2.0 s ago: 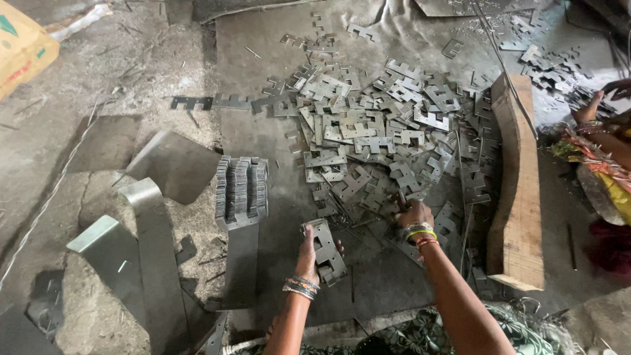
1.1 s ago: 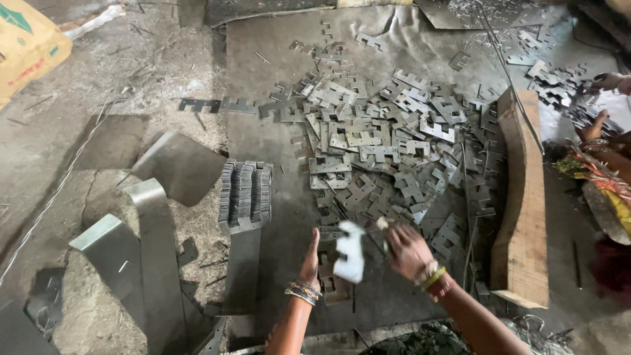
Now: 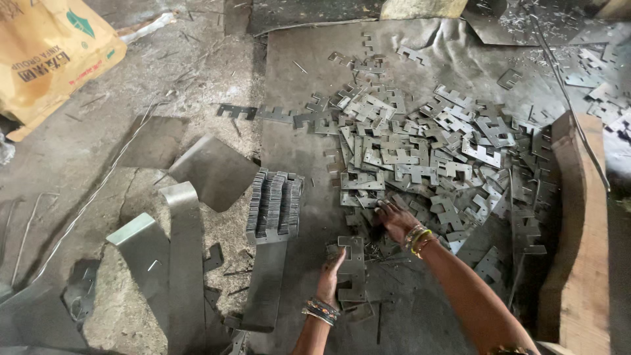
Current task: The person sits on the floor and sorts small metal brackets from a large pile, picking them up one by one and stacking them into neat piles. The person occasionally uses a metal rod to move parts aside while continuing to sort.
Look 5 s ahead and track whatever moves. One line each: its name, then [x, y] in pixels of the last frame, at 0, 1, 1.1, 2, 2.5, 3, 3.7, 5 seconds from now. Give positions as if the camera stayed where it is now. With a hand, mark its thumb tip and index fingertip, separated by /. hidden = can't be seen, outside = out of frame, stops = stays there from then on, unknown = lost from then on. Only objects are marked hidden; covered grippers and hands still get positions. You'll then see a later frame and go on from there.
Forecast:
bunch of E-shaped metal brackets: [352, 276] [350, 273] [352, 275] [340, 268] [347, 267] [344, 267] [342, 266] [339, 284]
left hand: [339, 253]/[349, 250] [332, 247]/[351, 252] [320, 247]/[340, 245] [325, 245]/[344, 247] [316, 245]/[325, 233] [327, 246]/[339, 244] [311, 248]/[338, 241] [332, 261]/[341, 257]
right hand: [381, 214]/[367, 201] [392, 235]/[378, 225] [376, 219]/[365, 202] [386, 238]/[376, 215] [369, 223]/[384, 203] [364, 220]/[367, 201] [395, 231]/[412, 218] [440, 212]/[457, 202]

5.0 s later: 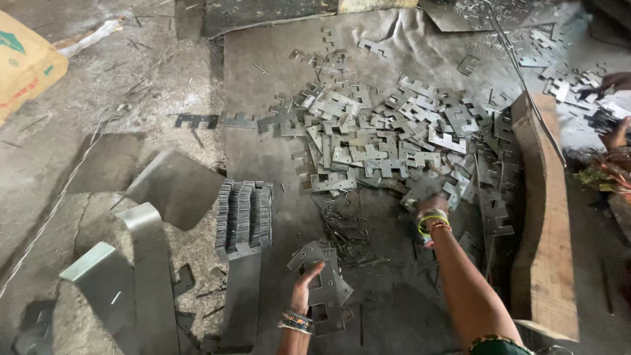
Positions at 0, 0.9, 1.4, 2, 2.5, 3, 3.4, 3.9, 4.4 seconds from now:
bunch of E-shaped metal brackets: [323, 286] [325, 280] [329, 280] [330, 276] [324, 278] [330, 274] [329, 274] [332, 269] [318, 273]
right hand: [415, 201]/[430, 190] [391, 242]/[391, 226] [417, 240]/[402, 220] [415, 240]/[417, 230] [412, 243]/[426, 231] [429, 226]/[434, 218] [400, 259]/[412, 257] [403, 256]/[393, 240] [376, 297]/[365, 271]

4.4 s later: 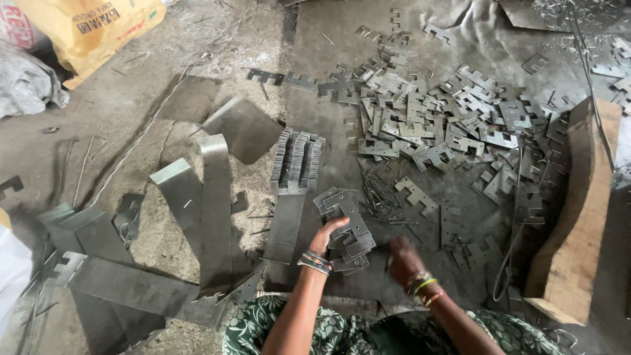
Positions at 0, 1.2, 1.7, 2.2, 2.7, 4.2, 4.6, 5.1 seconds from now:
bunch of E-shaped metal brackets: [346, 229] [374, 247] [375, 247] [376, 247] [369, 245] [277, 227] [292, 194] [290, 198]
left hand: [343, 220]/[346, 218] [359, 238]/[354, 224] [358, 261]/[355, 266] [362, 247]/[359, 244] [358, 197]/[360, 194] [245, 186]/[250, 182] [258, 177]/[269, 170] [276, 169]/[256, 164]
right hand: [394, 264]/[388, 239] [375, 267]/[388, 231] [371, 266]/[385, 232] [369, 267]/[383, 236] [371, 267]/[384, 238] [293, 244]/[292, 215] [297, 206]/[319, 175] [439, 240]/[445, 241]

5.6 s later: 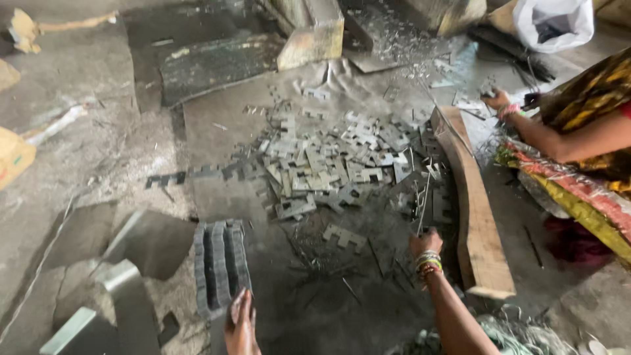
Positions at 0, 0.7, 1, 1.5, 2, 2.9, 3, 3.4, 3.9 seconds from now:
bunch of E-shaped metal brackets: hidden hidden hidden hidden hidden hidden hidden [316, 257] [293, 265]
thin hairpin-bent metal rod: [422, 202] [398, 176] [371, 239] [357, 197] [407, 223] [437, 220] stops
left hand: [245, 293]/[244, 291] [295, 272]/[291, 270] [306, 283]/[305, 277] [298, 276]/[297, 274] [322, 282]/[315, 281] [325, 237]/[305, 214] [327, 240]/[303, 215] [319, 248]/[307, 245] [299, 266]/[288, 262]
right hand: [412, 234]/[424, 233] [392, 214]/[406, 208] [353, 274]/[374, 255] [358, 218]/[366, 208] [413, 256]/[419, 235] [368, 259]/[365, 253] [389, 231]/[388, 227] [381, 251]/[387, 244] [349, 271]/[342, 262]

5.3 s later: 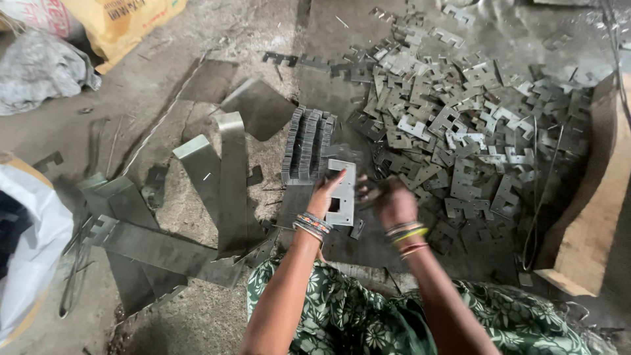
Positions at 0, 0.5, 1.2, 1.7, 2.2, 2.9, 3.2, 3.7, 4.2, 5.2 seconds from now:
bunch of E-shaped metal brackets: [341, 194] [339, 194] [358, 213] [353, 216] [351, 215] [351, 206] [358, 205] [360, 217] [363, 211] [366, 212]
left hand: [341, 172]/[354, 170] [345, 183]/[347, 182] [355, 202]/[354, 202] [357, 204]/[363, 202] [351, 200]/[352, 197] [351, 191]/[356, 191] [361, 195]/[361, 190] [356, 203]/[354, 202] [362, 203]/[362, 195] [371, 205]/[379, 205]
right hand: [377, 195]/[380, 189] [378, 211]/[389, 203] [440, 191]/[448, 187] [458, 222]/[451, 197] [397, 179]/[396, 163] [409, 192]/[395, 176] [421, 203]/[403, 180] [419, 195]/[413, 179] [439, 228]/[442, 214] [457, 233]/[453, 212]

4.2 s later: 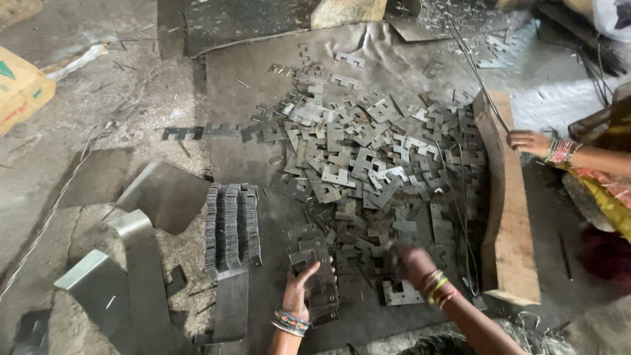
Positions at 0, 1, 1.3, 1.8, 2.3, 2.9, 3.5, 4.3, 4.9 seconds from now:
left hand: [311, 266]/[309, 255] [321, 266]/[329, 262] [310, 260]/[329, 264] [321, 267]/[319, 255] [326, 263]/[322, 249] [326, 262]/[324, 254] [299, 261]/[312, 256] [304, 264]/[309, 257] [327, 231]/[332, 228]
right hand: [393, 262]/[391, 246] [411, 262]/[401, 243] [405, 284]/[396, 267] [402, 295]/[393, 285] [390, 277]/[381, 258] [351, 292]/[348, 284] [375, 235]/[376, 215] [371, 247]/[378, 240] [390, 236]/[391, 236]

